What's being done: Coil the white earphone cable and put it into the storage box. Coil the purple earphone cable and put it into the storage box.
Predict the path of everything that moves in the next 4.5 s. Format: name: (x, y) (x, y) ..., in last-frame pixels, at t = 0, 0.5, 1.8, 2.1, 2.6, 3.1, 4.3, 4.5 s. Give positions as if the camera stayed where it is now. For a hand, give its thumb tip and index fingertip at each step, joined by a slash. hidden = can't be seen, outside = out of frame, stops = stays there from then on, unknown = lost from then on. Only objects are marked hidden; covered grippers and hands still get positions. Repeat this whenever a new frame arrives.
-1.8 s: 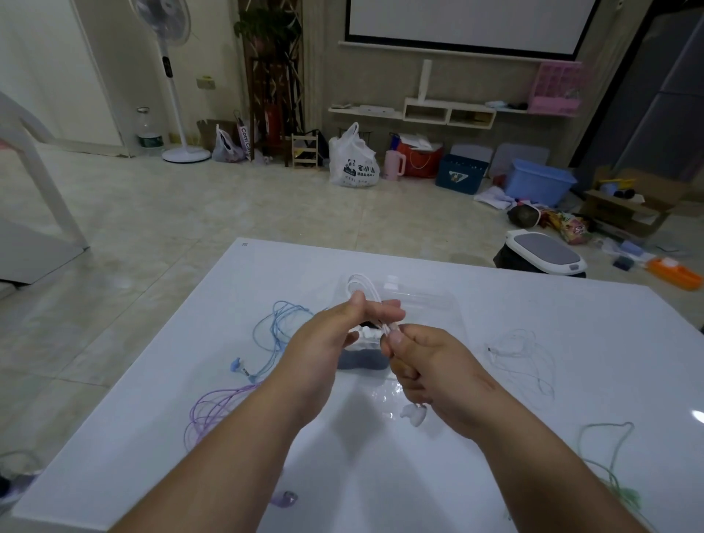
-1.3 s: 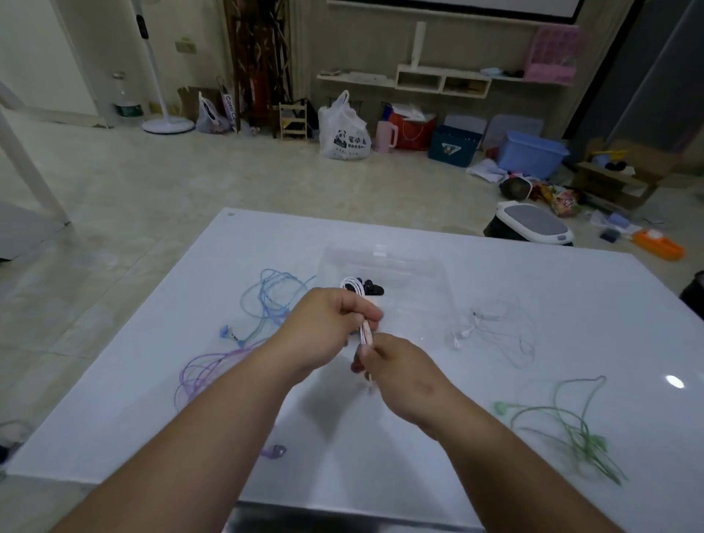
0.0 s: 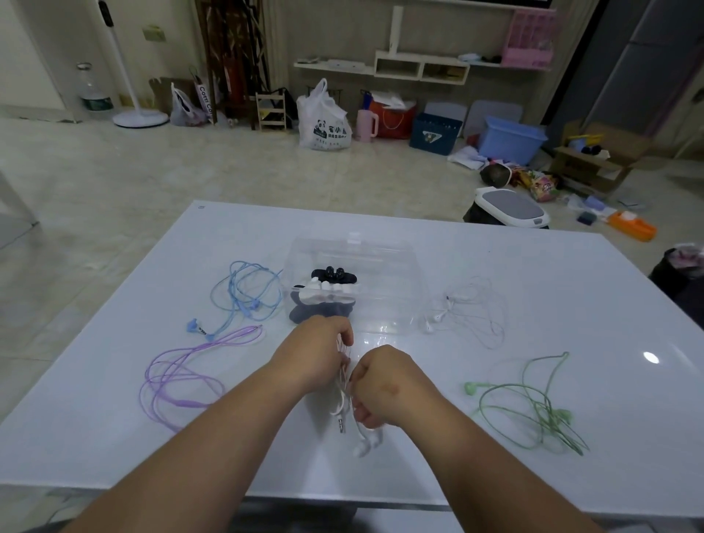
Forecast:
white earphones: (344, 387) (344, 380) (343, 379) (325, 387) stops
purple earphones: (181, 376) (181, 376) (181, 376) (181, 376) (181, 376) (181, 376) (162, 283) (160, 271)
left hand: (344, 354)/(348, 339) (331, 354)/(324, 355) (318, 349)/(328, 356) (299, 339)/(307, 336) (282, 322)/(292, 324) (189, 335)/(194, 330) (164, 251)/(175, 248) (171, 245)/(164, 239)
right hand: (356, 381)/(353, 386) (359, 355)/(360, 365) (378, 361)/(361, 362) (384, 346)/(370, 344) (333, 329)/(323, 331) (257, 327)/(250, 325) (273, 243)/(255, 239) (266, 242)/(249, 250)

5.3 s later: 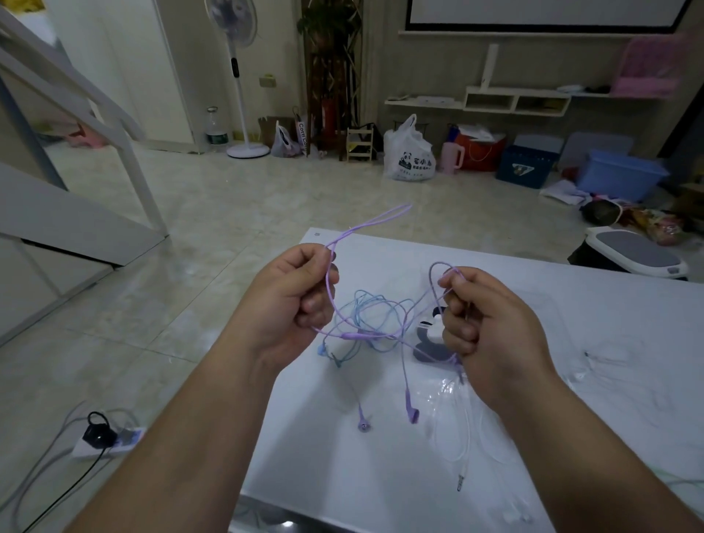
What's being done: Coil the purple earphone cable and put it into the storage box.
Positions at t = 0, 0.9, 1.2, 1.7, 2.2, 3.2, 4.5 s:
purple earphones: (368, 324) (366, 314) (354, 322) (342, 330) (340, 334) (333, 326) (349, 321)
left hand: (330, 257)/(330, 263) (310, 241)/(305, 239) (315, 242)/(308, 241) (329, 257)/(313, 254) (340, 257)/(325, 255) (302, 255)/(286, 260) (320, 248)/(345, 248)
right hand: (447, 283)/(440, 285) (435, 285)/(415, 291) (408, 309)/(394, 312) (401, 319)/(397, 311) (337, 380)/(339, 331) (380, 320)/(373, 337) (408, 318)/(413, 278)

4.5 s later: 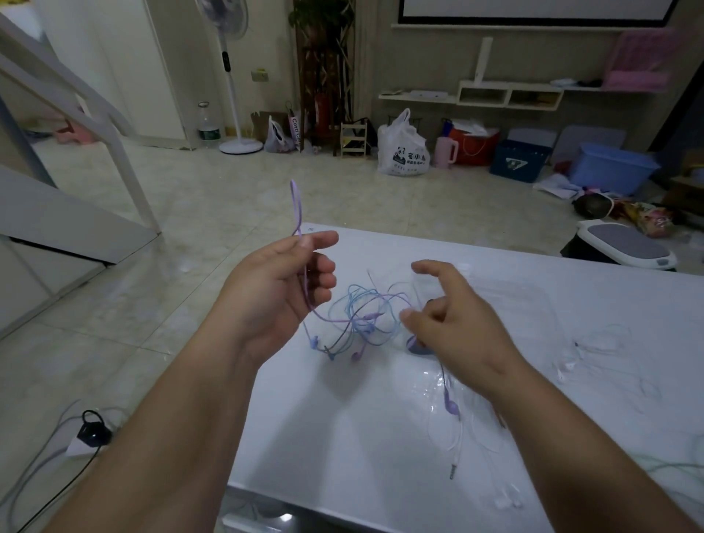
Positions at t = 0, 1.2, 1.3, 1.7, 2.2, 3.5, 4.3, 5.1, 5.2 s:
purple earphones: (341, 313) (373, 233) (380, 224) (364, 310) (361, 316) (368, 285) (335, 257) (358, 253) (365, 258)
left hand: (312, 241)/(336, 241) (269, 269)/(257, 233) (272, 267)/(282, 239) (334, 258)/(344, 235) (325, 254)/(337, 236) (349, 274)/(363, 276) (261, 225)/(280, 215) (295, 272)/(298, 294) (300, 279)/(293, 301)
right hand: (400, 310)/(405, 270) (487, 265)/(482, 289) (498, 250)/(463, 282) (382, 312)/(358, 323) (379, 311)/(359, 333) (388, 292)/(388, 318) (414, 286)/(412, 304) (450, 253)/(435, 265) (443, 257)/(426, 268)

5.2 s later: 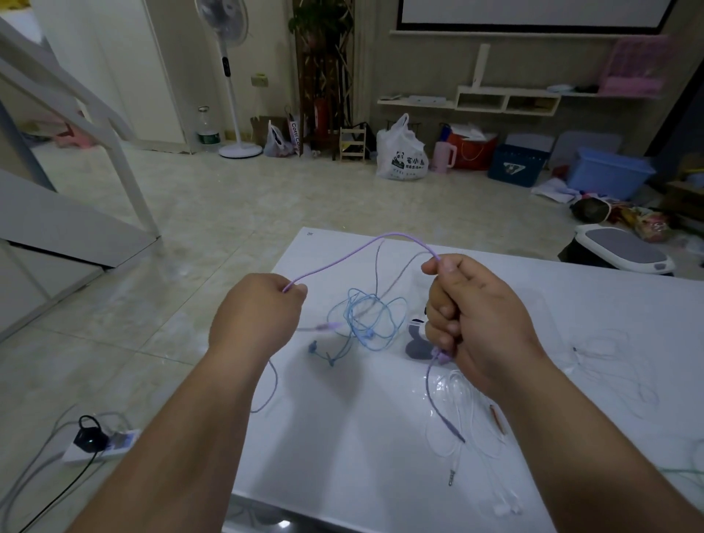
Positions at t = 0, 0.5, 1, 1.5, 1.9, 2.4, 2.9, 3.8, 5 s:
purple earphones: (363, 264) (370, 302) (372, 312) (368, 314) (357, 278) (350, 287) (339, 289) (312, 277) (363, 324)
left hand: (298, 284)/(291, 306) (360, 286)/(353, 276) (369, 308)/(377, 306) (368, 306)/(370, 287) (318, 266)/(334, 259) (334, 290)/(334, 291) (312, 266)/(317, 277) (225, 242)/(241, 249) (344, 345)/(348, 344)
right hand: (441, 263)/(424, 274) (413, 282)/(397, 301) (403, 287)/(385, 308) (401, 287)/(390, 311) (407, 297)/(396, 308) (426, 289)/(413, 302) (420, 293)/(405, 302) (425, 308)/(415, 325) (463, 265)/(443, 268)

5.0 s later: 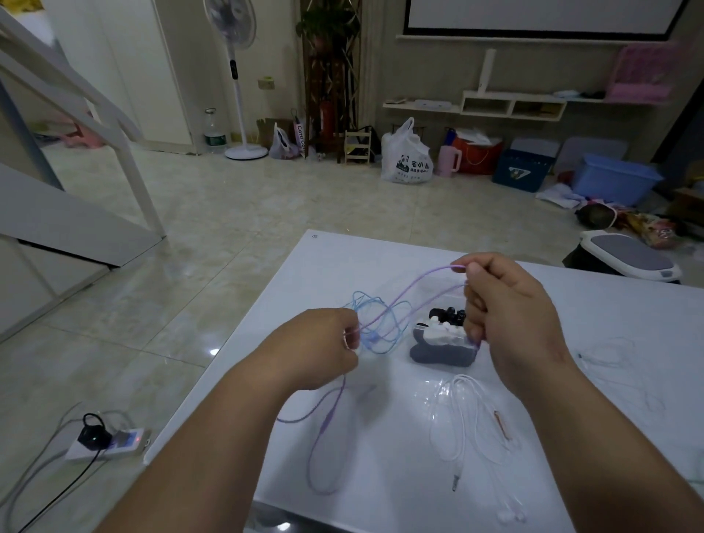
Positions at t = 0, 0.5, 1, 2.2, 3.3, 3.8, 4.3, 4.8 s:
purple earphones: (368, 327) (366, 332) (368, 310) (343, 302) (345, 305) (342, 315) (343, 306) (343, 304)
left hand: (349, 348)/(354, 347) (352, 348)/(366, 322) (344, 330)/(334, 336) (285, 240)/(296, 244) (277, 242)/(290, 248) (275, 260)/(271, 281) (252, 222)/(298, 225) (262, 220)/(298, 219)
right hand: (470, 270)/(450, 272) (450, 280)/(429, 280) (498, 255)/(483, 246) (381, 316)/(377, 346) (389, 348)/(403, 364) (387, 342)/(410, 372) (387, 355)/(392, 383) (389, 349)/(395, 377)

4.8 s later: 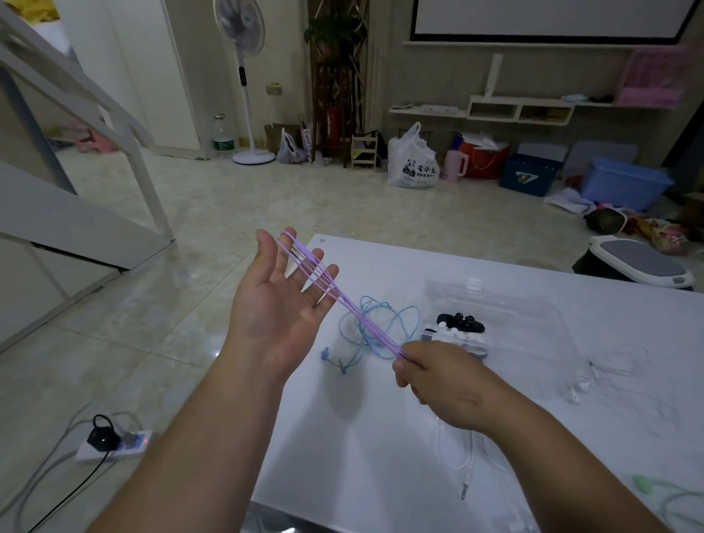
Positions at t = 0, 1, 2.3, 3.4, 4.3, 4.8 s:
purple earphones: (352, 310) (373, 354) (405, 311) (394, 346) (425, 318) (449, 314)
left hand: (273, 227)/(308, 225) (351, 288)/(352, 316) (370, 310)/(371, 307) (359, 325)/(375, 317) (365, 318)/(358, 304) (426, 317)/(465, 307)
right hand: (398, 355)/(403, 383) (412, 318)/(406, 333) (432, 303)/(433, 316) (401, 345)/(397, 375) (437, 326)/(437, 359) (452, 323)/(452, 356)

